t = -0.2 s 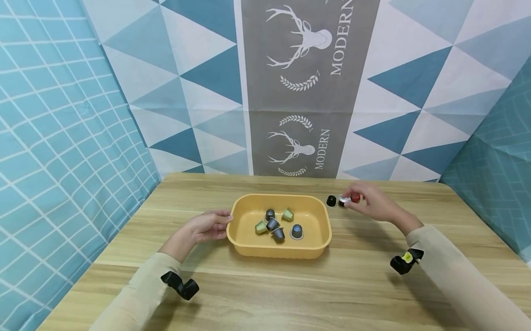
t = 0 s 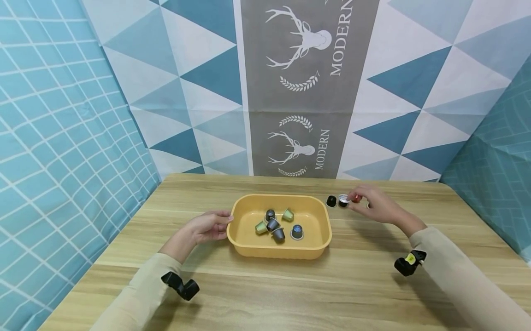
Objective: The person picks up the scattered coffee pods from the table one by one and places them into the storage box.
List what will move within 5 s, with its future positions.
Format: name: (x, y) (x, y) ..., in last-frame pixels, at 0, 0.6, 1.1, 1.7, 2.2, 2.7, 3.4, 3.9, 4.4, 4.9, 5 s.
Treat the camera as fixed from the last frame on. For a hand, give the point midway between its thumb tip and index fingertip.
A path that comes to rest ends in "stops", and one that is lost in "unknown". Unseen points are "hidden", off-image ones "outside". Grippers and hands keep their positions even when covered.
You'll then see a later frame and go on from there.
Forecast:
dark gray coffee pod: hidden (374, 204) (374, 204) (374, 204) (374, 205) (371, 205) (366, 207) (359, 206) (354, 204) (349, 204) (349, 204)
right hand: (346, 205) (358, 202) (364, 203) (367, 206) (367, 208) (365, 207) (359, 210) (353, 209) (347, 207) (343, 207) (342, 207)

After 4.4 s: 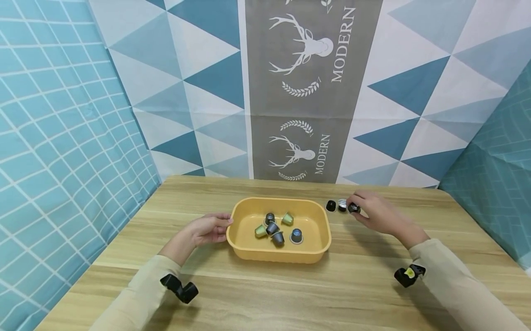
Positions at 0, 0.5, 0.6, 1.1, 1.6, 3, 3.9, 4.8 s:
dark gray coffee pod: (353, 209) (349, 209) (348, 209) (343, 207) (336, 208) (301, 202) (275, 198) (256, 214)
right hand: (347, 211) (343, 211) (342, 211) (337, 211) (329, 210) (292, 206) (265, 202) (249, 218)

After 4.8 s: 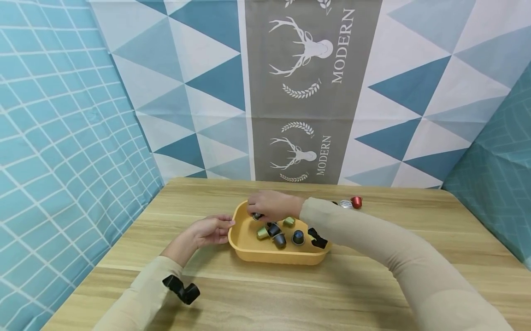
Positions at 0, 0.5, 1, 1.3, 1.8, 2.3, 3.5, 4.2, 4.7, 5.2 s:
right hand: (251, 220) (251, 226) (248, 222) (245, 212) (245, 203) (252, 202) (288, 203) (312, 201) (326, 203) (333, 203)

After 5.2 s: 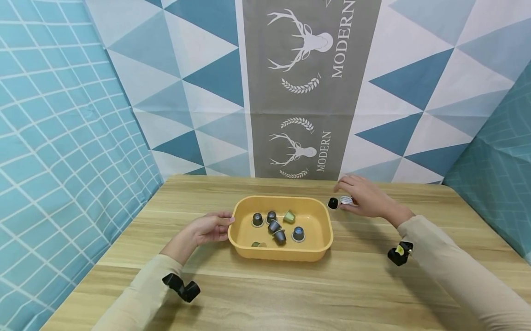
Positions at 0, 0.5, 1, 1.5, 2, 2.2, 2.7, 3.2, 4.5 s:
red coffee pod: (357, 198) (357, 198) (357, 198) (357, 198) (359, 199) (359, 199) (357, 201) (355, 202) (342, 203)
right hand: (334, 200) (341, 199) (347, 199) (352, 201) (355, 202) (354, 202) (352, 204) (350, 205) (336, 207)

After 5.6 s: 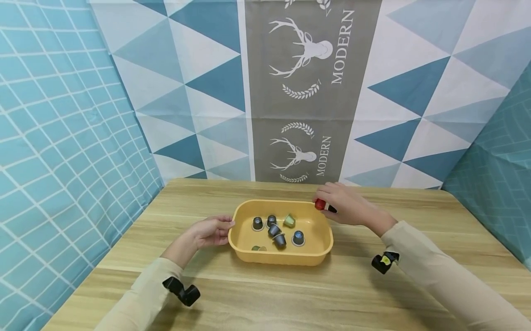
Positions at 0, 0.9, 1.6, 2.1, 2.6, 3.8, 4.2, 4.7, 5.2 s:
red coffee pod: (319, 204) (293, 209) (287, 222) (286, 223) (285, 221) (291, 230) stops
right hand: (313, 208) (286, 213) (281, 227) (282, 227) (280, 225) (283, 216) (287, 206) (299, 200) (314, 202)

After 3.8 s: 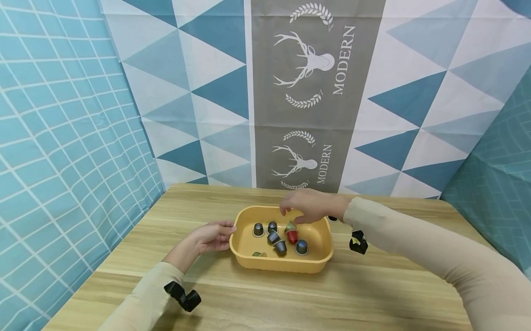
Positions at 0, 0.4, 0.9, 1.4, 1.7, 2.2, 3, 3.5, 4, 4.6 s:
right hand: (284, 221) (289, 211) (301, 206) (315, 208) (322, 209) (330, 209) (337, 212) (338, 212) (340, 214) (340, 216)

